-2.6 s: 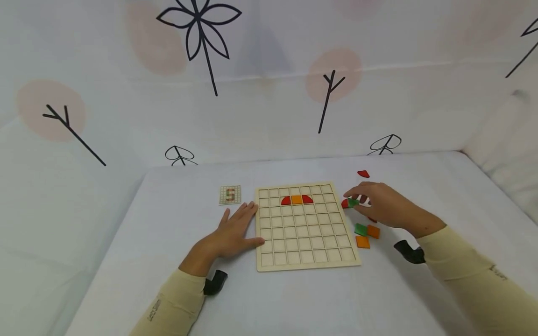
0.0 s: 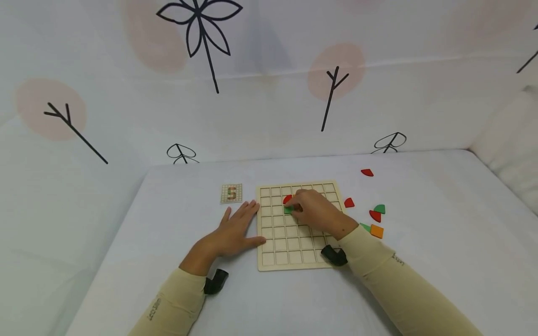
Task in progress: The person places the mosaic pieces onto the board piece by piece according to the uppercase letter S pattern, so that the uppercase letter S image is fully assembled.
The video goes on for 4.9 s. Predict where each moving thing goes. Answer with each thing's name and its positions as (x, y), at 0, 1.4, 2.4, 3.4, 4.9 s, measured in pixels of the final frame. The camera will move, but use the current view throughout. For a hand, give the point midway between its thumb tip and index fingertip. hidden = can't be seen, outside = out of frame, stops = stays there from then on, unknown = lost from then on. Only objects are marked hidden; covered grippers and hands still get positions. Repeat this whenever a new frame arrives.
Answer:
green quarter-circle tile: (380, 208) (380, 208) (380, 207) (379, 206) (348, 193)
right hand: (296, 212) (367, 203) (390, 212) (388, 211) (356, 193)

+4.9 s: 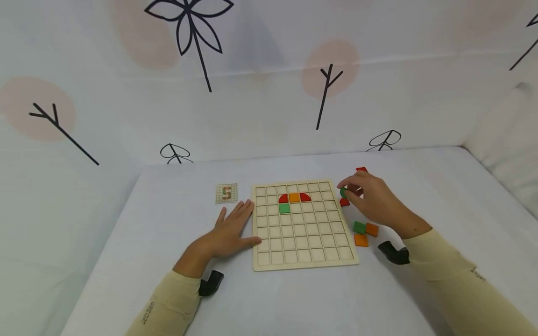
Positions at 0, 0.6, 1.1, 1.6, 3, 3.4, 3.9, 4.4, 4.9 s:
green quarter-circle tile: (343, 192) (300, 192) (288, 205) (285, 214) (285, 219) stops
right hand: (351, 192) (305, 191) (293, 205) (291, 213) (293, 221) stops

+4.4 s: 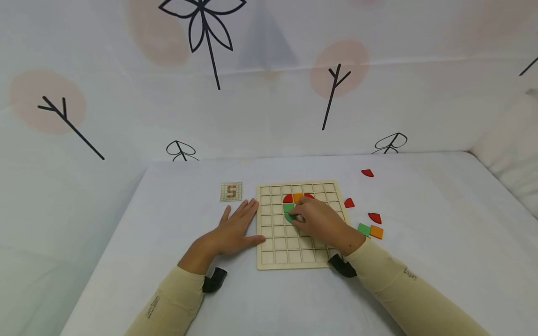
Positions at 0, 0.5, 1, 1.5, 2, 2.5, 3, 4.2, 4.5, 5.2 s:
orange square tile: (377, 232) (377, 232) (377, 232) (377, 232) (377, 232) (377, 230) (377, 230) (338, 217) (320, 212) (302, 216)
right hand: (299, 221) (300, 220) (338, 198) (374, 205) (379, 223) (383, 234) (383, 236) (344, 221) (326, 217) (308, 220)

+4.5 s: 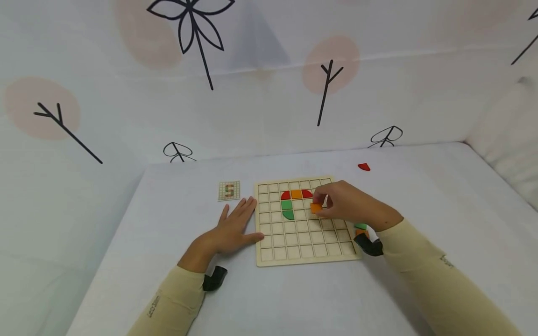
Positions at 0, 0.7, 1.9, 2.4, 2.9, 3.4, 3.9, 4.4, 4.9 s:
orange square tile: (316, 208) (299, 213) stops
right hand: (322, 214) (305, 216) (307, 219) (307, 218) (316, 202) (348, 185) (351, 197) (353, 199) (354, 202)

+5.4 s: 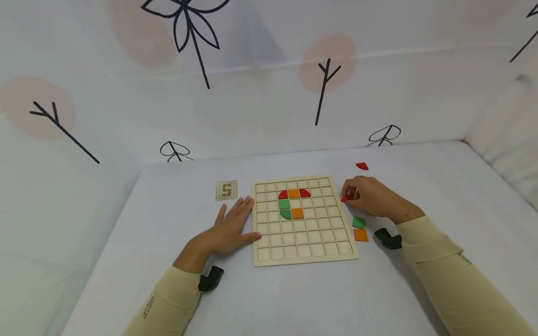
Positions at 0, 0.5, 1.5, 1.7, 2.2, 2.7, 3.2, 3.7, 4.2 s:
red quarter-circle tile: (346, 198) (350, 199) (331, 190) (323, 186) (310, 198) (308, 208) (307, 211) stops
right hand: (354, 203) (354, 204) (337, 192) (327, 191) (317, 199) (313, 209) stops

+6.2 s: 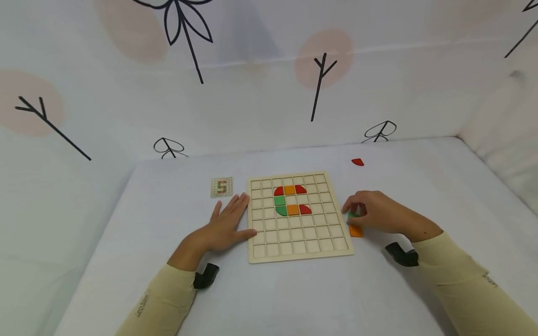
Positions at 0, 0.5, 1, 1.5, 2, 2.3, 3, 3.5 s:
green square tile: (353, 217) (353, 217) (353, 217) (350, 214) (324, 212) (312, 218) stops
right hand: (354, 220) (354, 220) (354, 219) (350, 216) (325, 217) (314, 222) stops

